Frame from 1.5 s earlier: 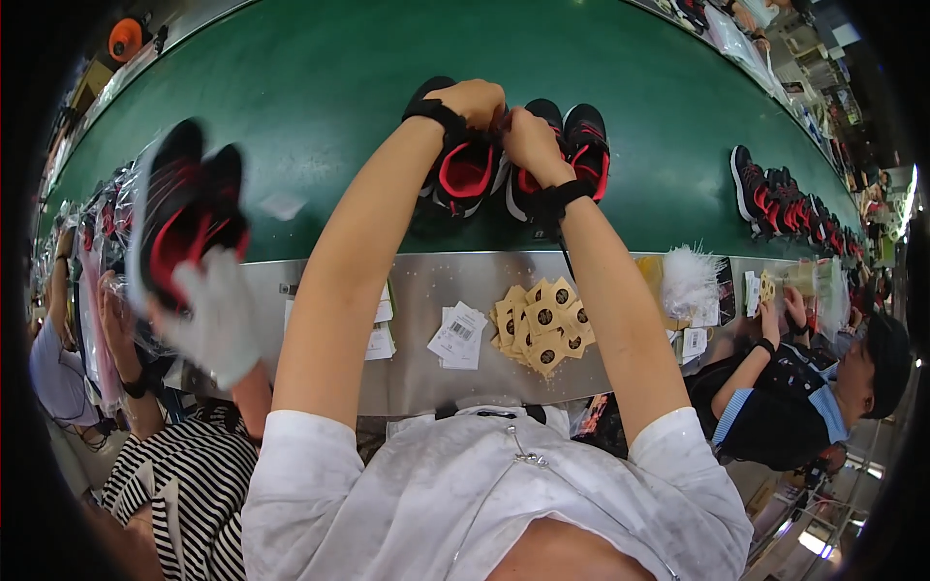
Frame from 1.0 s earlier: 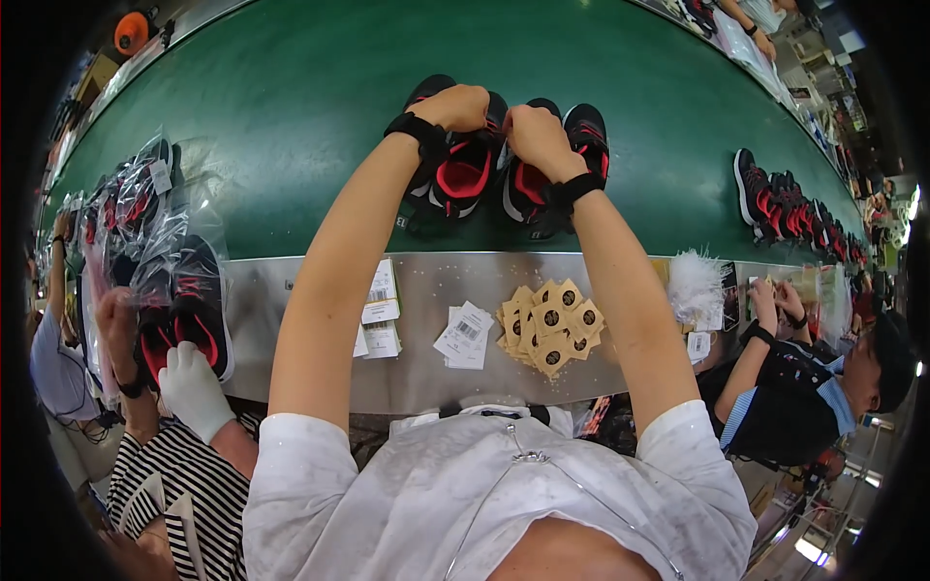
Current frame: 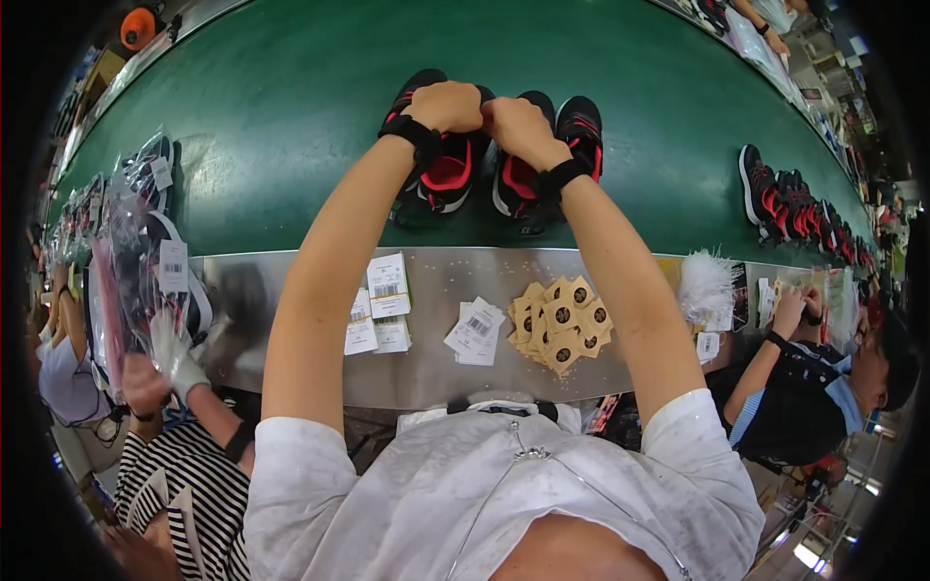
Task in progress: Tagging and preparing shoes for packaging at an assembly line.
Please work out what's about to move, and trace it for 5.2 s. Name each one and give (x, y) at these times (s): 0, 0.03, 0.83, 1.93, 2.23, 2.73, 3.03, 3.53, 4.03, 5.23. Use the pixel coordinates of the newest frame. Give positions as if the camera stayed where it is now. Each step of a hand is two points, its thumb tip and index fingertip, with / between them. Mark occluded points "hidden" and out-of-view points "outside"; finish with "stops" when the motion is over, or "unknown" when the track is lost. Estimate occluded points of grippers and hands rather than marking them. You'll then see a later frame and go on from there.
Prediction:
white barcode hang tag: hidden hidden (464, 139) (437, 150) (434, 158) (416, 154) stops
white barcode tag with green back: (478, 327) (478, 327) (478, 327) (478, 327) (478, 327) (478, 327) (478, 327) (467, 319) (553, 339) hidden
left hand: (477, 120)/(459, 114) (475, 120)/(457, 114) (449, 93)/(450, 98) (437, 126)/(449, 106) (432, 130)/(441, 113) (493, 299)/(463, 292) (482, 314)/(462, 308) (474, 315)/(473, 308) (561, 332)/(558, 328) (690, 317)/(699, 304)
right hand: (493, 124)/(484, 120) (492, 124)/(482, 120) (473, 105)/(468, 113) (445, 118)/(445, 118) (442, 128)/(441, 126) (603, 209)/(593, 200) (583, 321)/(590, 312) (573, 313)/(576, 313) (621, 330)/(617, 318) (803, 354)/(804, 335)

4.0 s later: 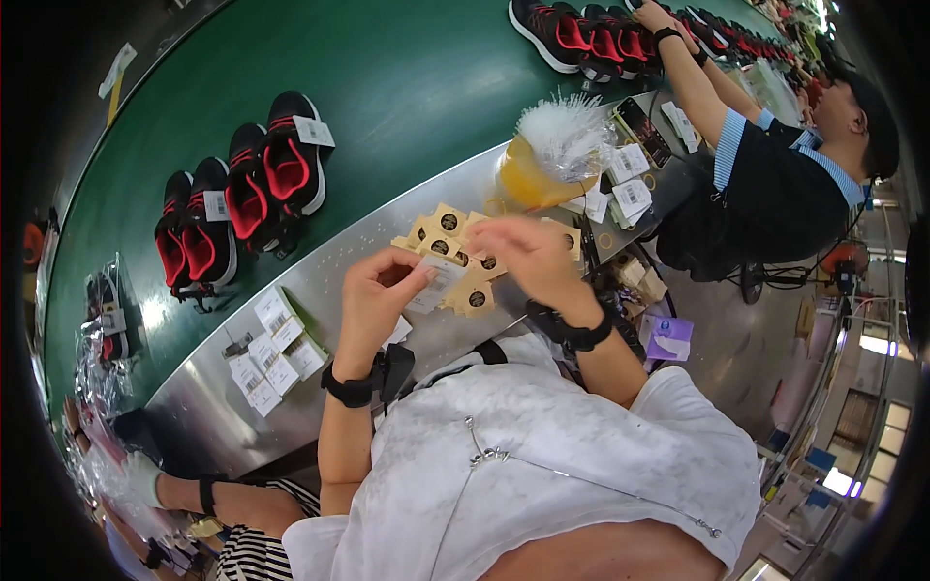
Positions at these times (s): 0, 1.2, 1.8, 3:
white barcode tag with green back: (433, 283) hidden (537, 173) (672, 196)
left hand: (433, 273)/(429, 269) (573, 177)/(576, 158) (536, 151)/(529, 148) (578, 101)/(567, 85)
right hand: (493, 235)/(483, 225) (736, 149)/(724, 128) (565, 164)/(557, 115) (716, 171)/(714, 166)

